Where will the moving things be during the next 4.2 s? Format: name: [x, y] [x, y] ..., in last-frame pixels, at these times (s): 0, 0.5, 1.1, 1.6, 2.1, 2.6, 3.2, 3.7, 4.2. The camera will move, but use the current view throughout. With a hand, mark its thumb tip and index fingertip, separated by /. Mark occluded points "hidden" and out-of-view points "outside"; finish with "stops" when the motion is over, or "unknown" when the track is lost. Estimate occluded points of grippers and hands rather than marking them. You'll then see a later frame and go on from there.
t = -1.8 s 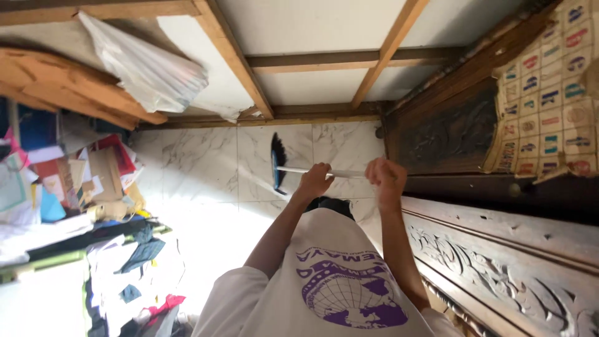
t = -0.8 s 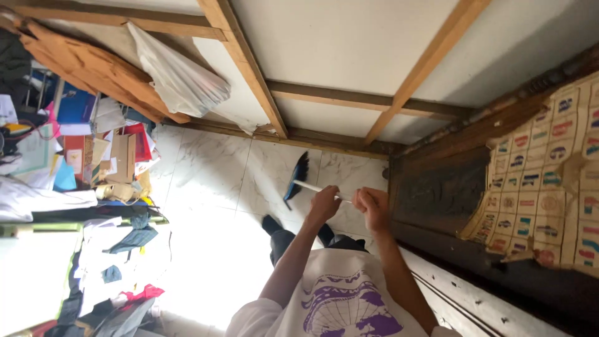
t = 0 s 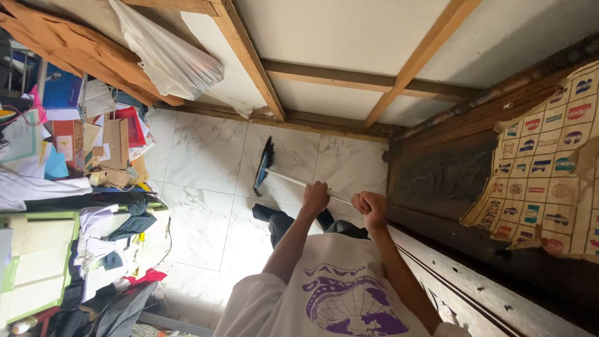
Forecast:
broom with blue head and white handle: [291, 179] [313, 178] [326, 182] [310, 191] [311, 178] [336, 182] [336, 187] [311, 192] [314, 179]
left hand: [328, 194]/[326, 190] [350, 190]/[346, 189] [364, 200]/[361, 198] [347, 206]/[344, 204] [345, 201]/[342, 195] [375, 203]/[371, 199] [369, 206]/[368, 204] [345, 207]/[348, 204] [354, 196]/[350, 196]
right hand: [372, 191]/[371, 208] [407, 194]/[392, 210] [418, 194]/[405, 209] [388, 200]/[387, 217] [397, 197]/[393, 216] [439, 205]/[426, 220] [413, 207]/[410, 226] [394, 204]/[395, 224] [405, 203]/[400, 223]

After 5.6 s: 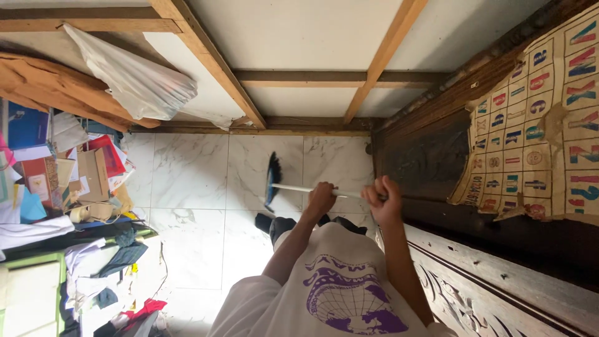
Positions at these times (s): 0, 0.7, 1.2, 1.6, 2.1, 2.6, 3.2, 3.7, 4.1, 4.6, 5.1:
broom with blue head and white handle: [297, 188] [311, 185] [309, 194] [296, 187] [321, 179] [315, 183] [323, 190] [308, 180] [303, 185] [306, 192] [289, 201]
left hand: [336, 193]/[334, 192] [351, 188]/[349, 188] [352, 194]/[342, 200] [343, 193]/[336, 195] [360, 185]/[354, 191] [354, 188]/[343, 185] [270, 231]/[265, 224] [241, 243]/[245, 235] [266, 225]/[268, 231] [263, 231]/[259, 235] [237, 246]/[234, 246]
right hand: [390, 176]/[386, 196] [402, 179]/[399, 197] [392, 180]/[395, 202] [395, 183]/[394, 206] [407, 188]/[399, 208] [389, 186]/[388, 205] [319, 200]/[320, 197] [297, 190]/[298, 184] [289, 203]/[293, 195] [282, 218]/[286, 210] [260, 229]/[266, 222]

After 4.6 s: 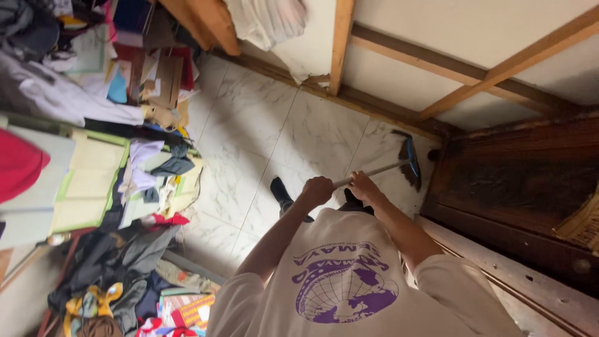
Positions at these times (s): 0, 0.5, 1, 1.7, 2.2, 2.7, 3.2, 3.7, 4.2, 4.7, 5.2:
broom with blue head and white handle: [384, 168] [368, 171] [388, 178] [373, 158] [390, 147] [346, 147] [316, 166] [332, 162] [302, 151] [275, 168] [281, 155]
left hand: [331, 189]/[325, 191] [308, 192]/[304, 191] [339, 183]/[331, 184] [315, 183]/[309, 185] [330, 178]/[323, 182] [285, 187]/[279, 196] [267, 202]/[263, 206] [291, 193]/[285, 195] [264, 195]/[258, 201] [244, 219]/[242, 227] [255, 205]/[255, 210]
right hand: [345, 185]/[350, 179] [326, 186]/[332, 182] [350, 182]/[353, 182] [333, 179]/[338, 170] [347, 172]/[354, 159] [304, 182]/[311, 175] [287, 198]/[292, 191] [308, 187]/[310, 180] [286, 182]/[290, 176] [260, 207]/[263, 201] [274, 189]/[274, 183]

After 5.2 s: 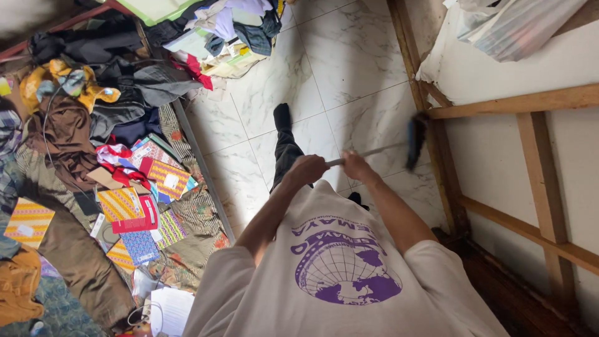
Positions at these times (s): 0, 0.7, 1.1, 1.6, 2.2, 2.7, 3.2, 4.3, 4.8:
broom with blue head and white handle: [383, 149] [348, 118] [336, 109] [333, 116] [364, 110] [400, 141] [409, 152] [413, 214] [425, 231]
left hand: [326, 169]/[320, 172] [295, 169]/[290, 175] [277, 162]/[270, 175] [284, 166]/[274, 177] [305, 145]/[299, 149] [343, 148]/[333, 150] [354, 138]/[343, 134] [389, 177]/[380, 169] [395, 192]/[384, 181]
right hand: [340, 162]/[344, 157] [311, 154]/[309, 147] [294, 152]/[298, 146] [295, 154]/[297, 149] [318, 139]/[320, 134] [352, 150]/[356, 147] [361, 146]/[364, 143] [383, 182]/[391, 177] [385, 191]/[394, 189]

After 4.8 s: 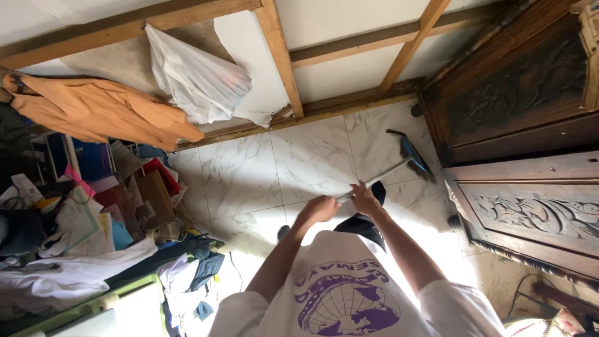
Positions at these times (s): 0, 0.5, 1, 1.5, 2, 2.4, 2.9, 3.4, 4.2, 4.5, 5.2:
broom with blue head and white handle: [387, 171] [381, 179] [372, 176] [400, 168] [428, 155] [410, 153] [402, 154] [409, 155] [386, 160] [395, 167] [407, 163]
left hand: [340, 204]/[330, 210] [325, 207]/[317, 211] [321, 204]/[311, 210] [361, 189]/[350, 193] [377, 180]/[366, 189] [369, 192]/[360, 203] [369, 197]/[362, 206] [375, 196]/[367, 202] [351, 202]/[342, 204] [347, 190]/[338, 197] [349, 188]/[340, 194]
right hand: [348, 197]/[347, 188] [340, 204]/[340, 198] [334, 201]/[334, 193] [365, 188]/[365, 182] [385, 181]/[383, 179] [375, 188]/[375, 184] [374, 191]/[372, 189] [376, 187]/[376, 186] [352, 192]/[351, 186] [352, 191]/[354, 186] [363, 184]/[362, 180]

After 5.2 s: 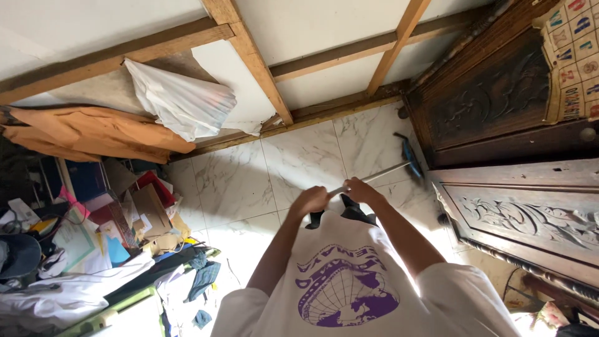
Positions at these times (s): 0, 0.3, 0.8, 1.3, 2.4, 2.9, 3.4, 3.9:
broom with blue head and white handle: [384, 172] [359, 177] [384, 176] [391, 170] [366, 175] [361, 173] [376, 166] [379, 166]
left hand: [328, 199]/[320, 204] [319, 210]/[310, 217] [340, 205]/[334, 210] [336, 200]/[333, 203] [319, 208]/[314, 217] [320, 211]/[320, 214] [339, 207]/[335, 209] [337, 209]/[334, 213]
right hand: [344, 192]/[344, 188] [328, 207]/[326, 202] [356, 203]/[351, 197] [353, 193]/[352, 188] [333, 206]/[334, 203] [334, 202]/[333, 199] [348, 194]/[346, 192] [351, 198]/[351, 195]

